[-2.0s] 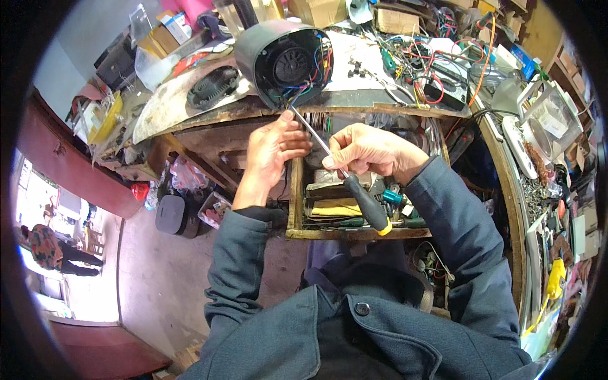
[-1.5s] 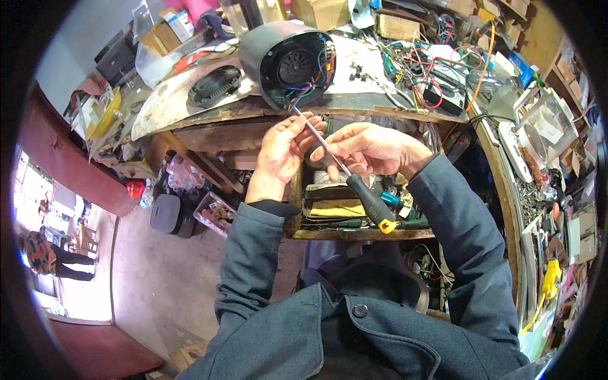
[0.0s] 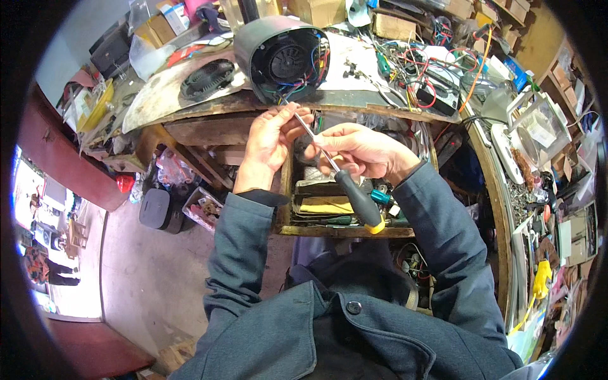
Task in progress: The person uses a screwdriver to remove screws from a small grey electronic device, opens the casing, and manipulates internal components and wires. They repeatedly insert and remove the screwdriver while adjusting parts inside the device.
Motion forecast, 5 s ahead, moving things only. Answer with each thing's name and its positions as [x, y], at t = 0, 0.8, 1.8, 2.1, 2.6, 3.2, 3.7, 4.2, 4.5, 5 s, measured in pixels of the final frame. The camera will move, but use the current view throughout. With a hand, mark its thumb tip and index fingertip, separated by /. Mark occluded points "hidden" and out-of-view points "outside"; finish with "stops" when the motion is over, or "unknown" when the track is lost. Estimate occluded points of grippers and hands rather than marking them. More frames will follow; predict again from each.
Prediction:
long screwdriver with black and yellow handle: [338, 171] [338, 173] [334, 187] [331, 184] [331, 183] [335, 177] [329, 182] [337, 190] [359, 182] [333, 142]
left hand: [289, 105]/[298, 106] [288, 101]/[295, 101] [282, 104]/[290, 100] [283, 103]/[288, 99] [283, 101]/[289, 97] [279, 96]/[287, 93] [281, 100]/[288, 98] [286, 105]/[295, 102] [272, 97]/[265, 92] [274, 71]/[257, 31]
right hand: [317, 147]/[316, 151] [317, 147]/[318, 153] [312, 172]/[322, 170] [308, 167]/[318, 164] [308, 164]/[316, 162] [317, 144]/[303, 147] [310, 161]/[306, 158] [361, 233]/[343, 193] [388, 236]/[388, 200] [347, 188]/[346, 149]

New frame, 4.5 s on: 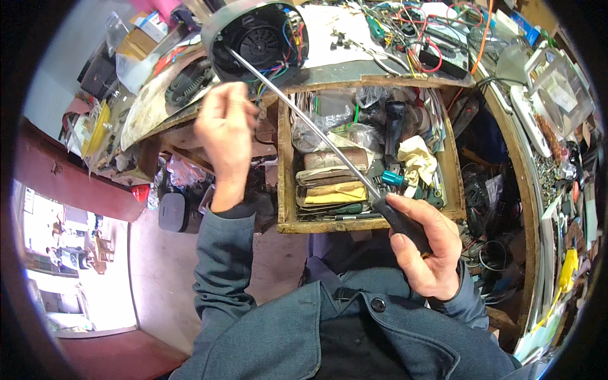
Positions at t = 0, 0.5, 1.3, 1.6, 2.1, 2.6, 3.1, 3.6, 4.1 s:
long screwdriver with black and yellow handle: [357, 175] [315, 133] [313, 128] [311, 129] [325, 117] [315, 57] [349, 71] [348, 66] [350, 71]
left hand: [250, 88]/[243, 83] [250, 58]/[220, 21] [247, 56]/[219, 21] [248, 56]/[219, 21] [245, 53]/[223, 20] [226, 49]/[230, 13] stops
right hand: [397, 238]/[393, 195] [342, 185]/[330, 140] [340, 184]/[326, 133] [341, 185]/[328, 136] [340, 165]/[321, 109] [374, 114]/[343, 64] [389, 116]/[406, 75] [392, 116]/[411, 53] [387, 126]/[411, 66]

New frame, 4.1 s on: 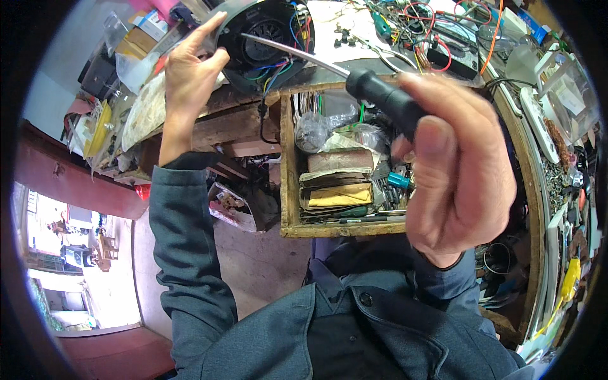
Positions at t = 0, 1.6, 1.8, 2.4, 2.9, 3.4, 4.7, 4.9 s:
long screwdriver with black and yellow handle: [353, 80] [215, 13] [216, 37] [214, 56] [232, 52] [227, 38] [293, 84] [304, 87]
grey appliance base with exposed wires: [263, 43] [253, 36] [247, 37] [247, 40] [248, 36] [250, 37] [255, 40] [255, 39]
left hand: [221, 48]/[223, 14] [210, 35]/[211, 16] [205, 37]/[206, 17] [206, 39]/[206, 21] [209, 36]/[211, 15] [208, 37]/[209, 17] [212, 40]/[209, 21] [213, 41]/[209, 21]
right hand: [394, 143]/[423, 74] [321, 68]/outside [299, 86]/[232, 38] [273, 118]/[202, 60] [312, 97]/[244, 46] [306, 102]/[228, 52] [344, 155]/[308, 122] [350, 157]/[321, 121]

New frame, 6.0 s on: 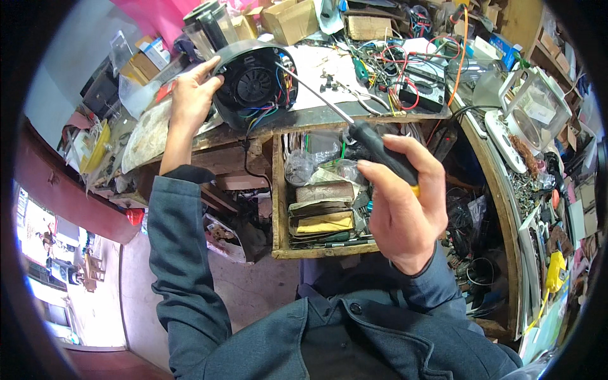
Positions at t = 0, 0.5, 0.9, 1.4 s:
long screwdriver with black and yellow handle: [354, 124] [347, 116] [342, 115] [367, 115]
right hand: [380, 174]/[366, 161] [372, 161]/[360, 145] [363, 157]/[361, 134] [389, 127]/[370, 108]

